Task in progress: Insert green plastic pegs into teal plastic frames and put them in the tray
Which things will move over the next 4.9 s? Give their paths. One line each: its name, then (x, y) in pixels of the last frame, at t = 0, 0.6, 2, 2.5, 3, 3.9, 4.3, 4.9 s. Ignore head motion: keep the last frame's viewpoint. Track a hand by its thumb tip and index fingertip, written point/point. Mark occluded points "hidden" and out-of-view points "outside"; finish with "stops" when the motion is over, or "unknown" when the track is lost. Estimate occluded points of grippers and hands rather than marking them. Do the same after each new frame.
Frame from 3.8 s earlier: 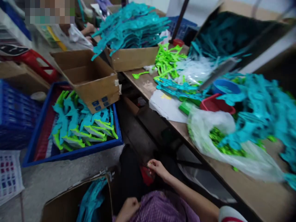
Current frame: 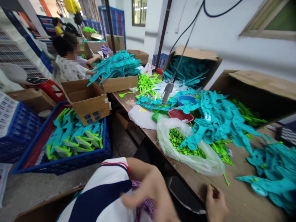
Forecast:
teal plastic frame: hidden hidden (248, 221) (246, 213) (244, 212) (245, 211) (240, 208) (233, 205)
small green peg: (213, 188) (218, 143) hidden (212, 182) (209, 181) (204, 177) hidden hidden
right hand: (210, 185)/(211, 186) (223, 151)/(219, 150) outside (213, 183)/(210, 182) (210, 182)/(207, 181) (205, 180)/(202, 177) (208, 150)/(203, 148) (199, 146)/(195, 139)

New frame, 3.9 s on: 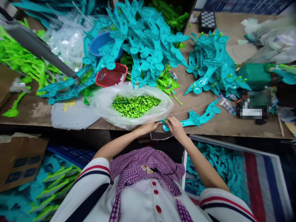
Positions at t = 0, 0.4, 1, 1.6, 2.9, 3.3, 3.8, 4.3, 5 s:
teal plastic frame: (192, 120) (190, 120) (187, 121) (183, 126) (192, 137) (235, 110) (213, 79) (213, 70) (209, 74)
small green peg: hidden hidden hidden (219, 112) (236, 125) (266, 149) hidden hidden hidden
right hand: (165, 123)/(164, 121) (152, 101)/(149, 101) (145, 102)/(139, 98) (216, 106)/(216, 110) (230, 129)/(233, 122) (253, 140)/(250, 140) (211, 89)/(217, 93) (191, 78)/(198, 72) (175, 107)/(172, 105)

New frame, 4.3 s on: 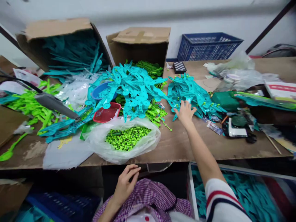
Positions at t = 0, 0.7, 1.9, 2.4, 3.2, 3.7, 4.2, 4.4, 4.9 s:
teal plastic frame: hidden hidden (191, 148) (182, 145) stops
thin green plastic stick: hidden hidden hidden hidden hidden hidden (163, 83) (171, 74) hidden
left hand: (137, 173)/(142, 169) (130, 133)/(131, 126) (133, 150)/(136, 143) (131, 145)/(134, 138) unknown
right hand: (175, 107)/(180, 102) (165, 134)/(162, 132) (186, 146)/(188, 147) (190, 133)/(188, 133) (161, 94)/(159, 90) (160, 91)/(158, 90) (164, 84)/(162, 84) (170, 75)/(169, 73) (157, 106)/(154, 102)

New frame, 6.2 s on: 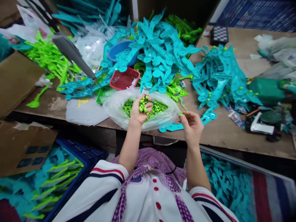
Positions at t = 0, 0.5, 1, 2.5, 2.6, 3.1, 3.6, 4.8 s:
teal plastic frame: (191, 124) (197, 127) (196, 128) (196, 130) (196, 130) (197, 134) (200, 134) (202, 132)
handful of green pegs: (144, 105) (159, 130) (157, 129) (156, 128) (156, 128) (156, 129) (161, 132) (196, 126)
small green peg: (180, 114) (178, 123) (169, 124) hidden hidden hidden hidden hidden
left hand: (146, 98)/(147, 100) (163, 124)/(163, 125) (159, 124)/(160, 123) (158, 124)/(160, 122) (158, 124)/(160, 122) (159, 123)/(161, 122) (164, 125)/(165, 127) (207, 120)/(204, 123)
right hand: (179, 117)/(180, 114) (180, 125)/(177, 123) (170, 127)/(167, 125) (166, 124)/(164, 124) (166, 124)/(164, 124) (165, 124)/(163, 123) (170, 130)/(169, 124) (239, 124)/(235, 128)

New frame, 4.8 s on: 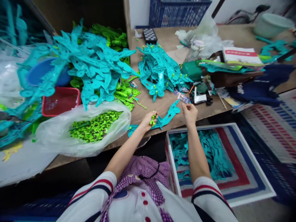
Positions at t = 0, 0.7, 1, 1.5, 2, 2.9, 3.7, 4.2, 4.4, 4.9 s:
teal plastic frame: (158, 122) (159, 123) (158, 123) (158, 124) (158, 124) (183, 91) (149, 78) (126, 83) (126, 83) hidden
handful of green pegs: (153, 120) (157, 123) (158, 122) (158, 126) (158, 125) (123, 153) (111, 161) (113, 161) (114, 164) (113, 167)
left hand: (159, 110)/(158, 113) (161, 115)/(161, 117) (161, 116)/(162, 118) (161, 119)/(162, 121) (161, 119)/(162, 121) (132, 142)/(131, 144) (116, 147)/(117, 149) (117, 149)/(118, 149) (117, 153)/(118, 153) (114, 158)/(116, 159)
right hand: (182, 103)/(183, 106) (177, 101)/(177, 105) (171, 101)/(175, 104) (175, 105)/(176, 108) (172, 113)/(175, 105) (192, 102)/(194, 95) (136, 71)/(140, 69) (117, 118)/(115, 117) (100, 110)/(99, 109) (104, 65)/(110, 63)

